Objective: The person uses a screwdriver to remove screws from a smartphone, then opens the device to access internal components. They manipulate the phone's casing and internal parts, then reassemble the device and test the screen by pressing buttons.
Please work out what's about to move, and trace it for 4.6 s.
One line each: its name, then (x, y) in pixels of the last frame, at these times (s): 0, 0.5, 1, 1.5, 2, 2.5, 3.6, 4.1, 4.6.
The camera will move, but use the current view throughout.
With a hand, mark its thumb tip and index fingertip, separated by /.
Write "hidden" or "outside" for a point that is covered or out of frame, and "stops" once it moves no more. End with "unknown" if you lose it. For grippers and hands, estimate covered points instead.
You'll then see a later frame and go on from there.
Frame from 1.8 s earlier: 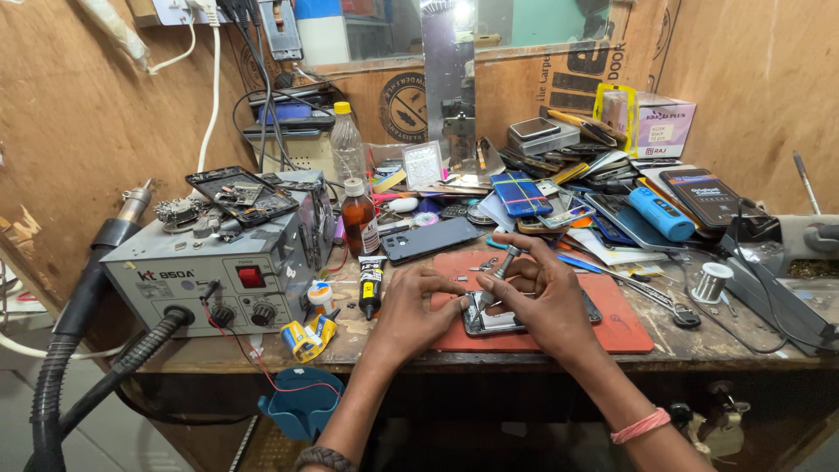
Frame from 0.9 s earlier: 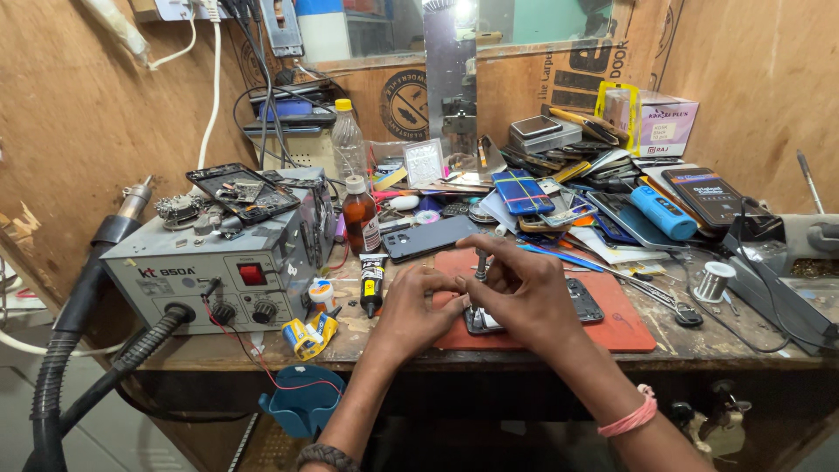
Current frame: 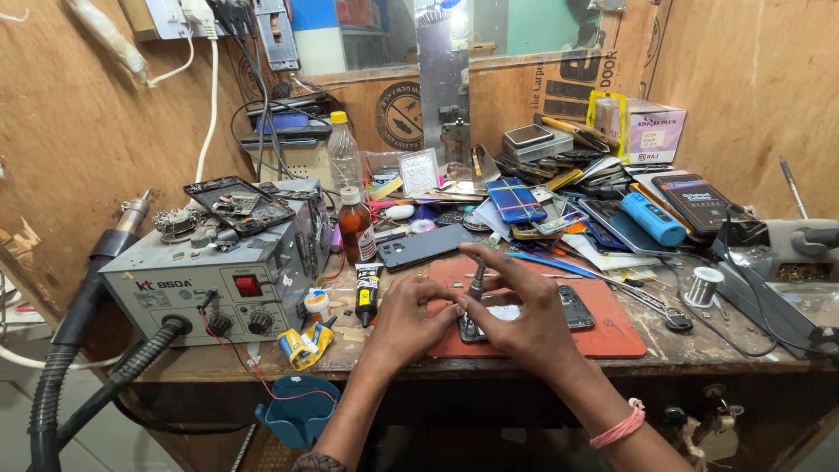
grey precision screwdriver: (476, 285) (478, 288) (478, 288) (482, 282) (482, 282) (494, 276) (511, 274) stops
left hand: (459, 308)/(455, 298) (461, 309)/(455, 300) (461, 309)/(455, 299) (461, 308)/(455, 299) (461, 308)/(455, 298) (455, 306)/(455, 298) (463, 332)/(455, 325) (455, 302)/(449, 303) (460, 321)/(450, 319)
right hand: (463, 302)/(462, 244) (484, 302)/(471, 238) (489, 303)/(473, 238) (472, 302)/(475, 237) (475, 300)/(476, 237) (484, 282)/(495, 232) (505, 270)/(520, 232) (500, 273)/(512, 232) (496, 274)/(512, 236)

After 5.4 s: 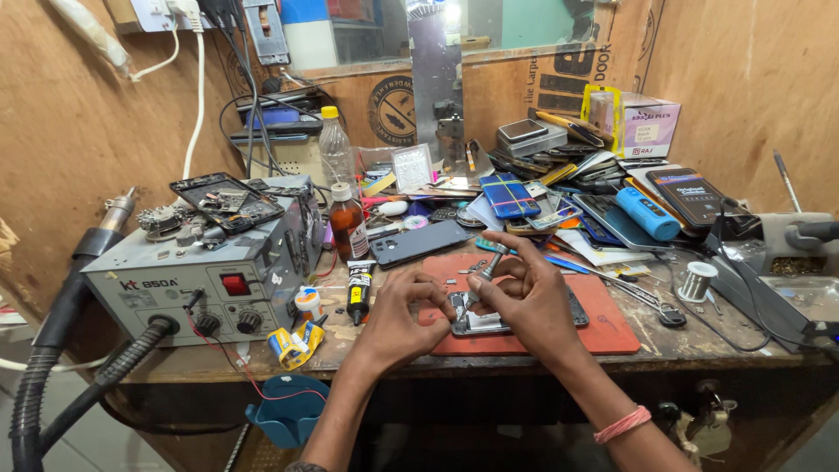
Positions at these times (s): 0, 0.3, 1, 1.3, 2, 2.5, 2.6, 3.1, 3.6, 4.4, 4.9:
grey precision screwdriver: (485, 277) (483, 273) (479, 275) (473, 279) (470, 280) (481, 271) (483, 269) (494, 256) (475, 253) (457, 255) (444, 254)
left hand: (443, 319)/(445, 316) (443, 322)/(446, 315) (442, 323)/(447, 315) (443, 322)/(448, 315) (442, 321)/(448, 314) (445, 319)/(451, 311) (454, 317)/(451, 309) (430, 297)/(431, 293) (432, 301)/(439, 291) stops
right hand: (473, 281)/(485, 235) (470, 283)/(483, 234) (468, 288)/(477, 233) (456, 297)/(460, 243) (476, 298)/(463, 228) (472, 280)/(488, 223) (472, 279)/(488, 223) (482, 265)/(505, 218) (464, 262)/(486, 213) (442, 269)/(446, 216) (435, 264)/(422, 224)

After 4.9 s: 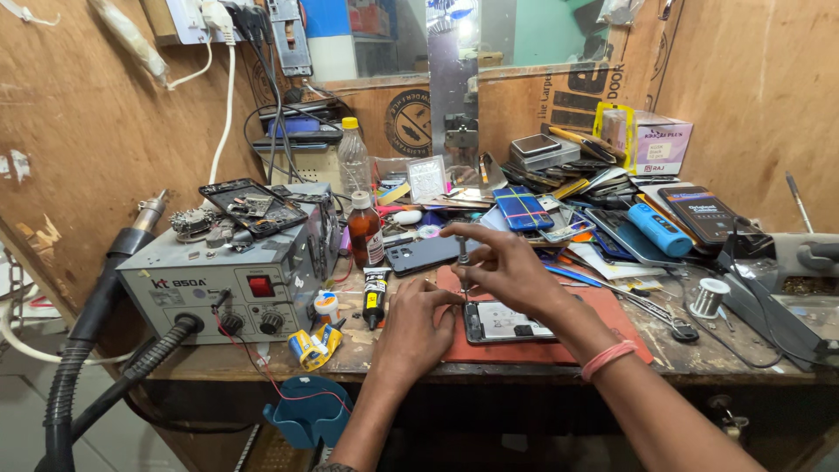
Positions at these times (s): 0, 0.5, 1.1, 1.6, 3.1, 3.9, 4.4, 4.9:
grey precision screwdriver: (464, 264) (464, 261) (473, 262) (475, 266) (477, 265) stops
right hand: (455, 272)/(443, 234) (451, 270)/(451, 228) (465, 267)/(461, 226) (470, 277)/(467, 218) (474, 273)/(475, 220) (470, 272)/(481, 219) stops

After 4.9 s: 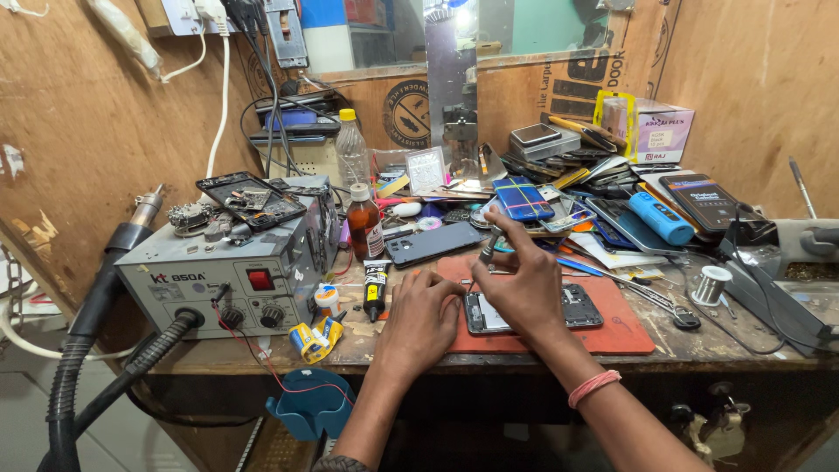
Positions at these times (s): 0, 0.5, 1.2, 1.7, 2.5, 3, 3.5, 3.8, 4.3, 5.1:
grey precision screwdriver: (485, 256) (485, 258) (498, 247) (526, 237) (630, 237) (631, 248) (645, 244) (640, 244) (571, 284) (580, 282)
smartphone with back cover removed: (531, 308) (531, 308) (531, 308) (531, 308) (535, 308) (533, 309) (538, 308) (529, 295) (494, 251) (574, 267)
left hand: (455, 302)/(462, 293) (457, 302)/(465, 289) (460, 292)/(457, 290) (456, 298)/(458, 290) (492, 342)/(468, 291) (492, 344)/(470, 289) (517, 345)/(505, 293) (522, 330)/(502, 270) (512, 274)/(489, 241) (570, 291)/(569, 268)
right hand: (477, 262)/(487, 210) (491, 267)/(489, 215) (487, 249)/(511, 207) (514, 235)/(546, 198) (615, 240)/(617, 223) (618, 248)/(603, 244) (635, 252)/(618, 241) (626, 253)/(617, 243) (556, 284)/(554, 265) (575, 263)/(559, 225)

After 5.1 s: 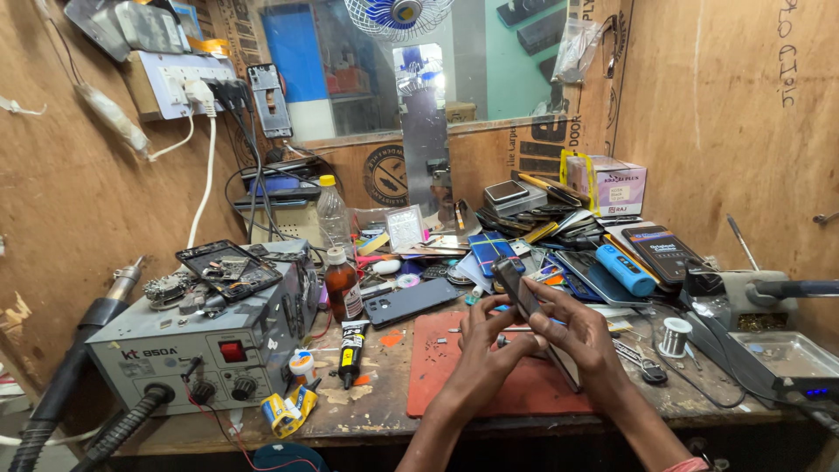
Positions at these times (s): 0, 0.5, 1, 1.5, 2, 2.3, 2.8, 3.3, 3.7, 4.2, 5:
smartphone with back cover removed: (537, 323) (537, 322) (586, 306) (636, 305) (526, 324) (612, 322) (674, 306) (537, 319) (526, 325) stops
left hand: (535, 347)/(535, 322) (531, 350)/(509, 307) (367, 288)/(367, 278) (362, 317)/(368, 308) (464, 362)/(468, 356) (541, 330)/(543, 322) (610, 323)/(611, 316) (481, 299)/(477, 296) (473, 308)/(470, 304) (471, 306)/(467, 302) (469, 308)/(462, 304)
right hand: (536, 319)/(522, 281) (530, 327)/(525, 289) (580, 297)/(572, 284) (647, 293)/(620, 279) (501, 345)/(528, 298) (616, 300)/(616, 274) (671, 300)/(675, 294) (517, 338)/(537, 297) (511, 343)/(525, 304) (514, 341)/(524, 303) (504, 348)/(532, 301)

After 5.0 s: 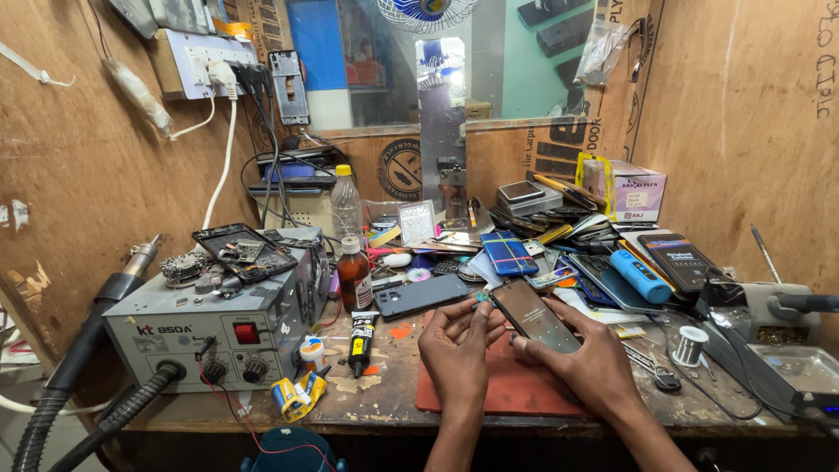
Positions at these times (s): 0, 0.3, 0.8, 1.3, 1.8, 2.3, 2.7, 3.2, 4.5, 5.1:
smartphone with back cover removed: (540, 325) (541, 327) (541, 326) (541, 328) (541, 330) (541, 332) (543, 329) (513, 358) (495, 371) (496, 364)
blue rubber-banded phone bundle: (509, 253) (509, 253) (509, 253) (509, 253) (509, 253) (509, 253) (509, 253) (509, 253) (509, 253) (483, 208)
left hand: (485, 304)/(478, 301) (484, 305)/(479, 301) (486, 305)/(480, 300) (485, 307)/(479, 303) (480, 310)/(483, 305) (479, 309)/(482, 306) (483, 308)/(485, 306) (453, 322)/(447, 316) (483, 282)/(501, 257) (481, 250)/(491, 224)
right hand: (519, 347)/(547, 302) (522, 346)/(543, 303) (522, 346)/(542, 305) (516, 350)/(548, 306) (518, 357)/(553, 297) (518, 357)/(552, 297) (518, 352)/(553, 296) (514, 403)/(503, 320) (487, 408)/(484, 343) (489, 402)/(491, 334)

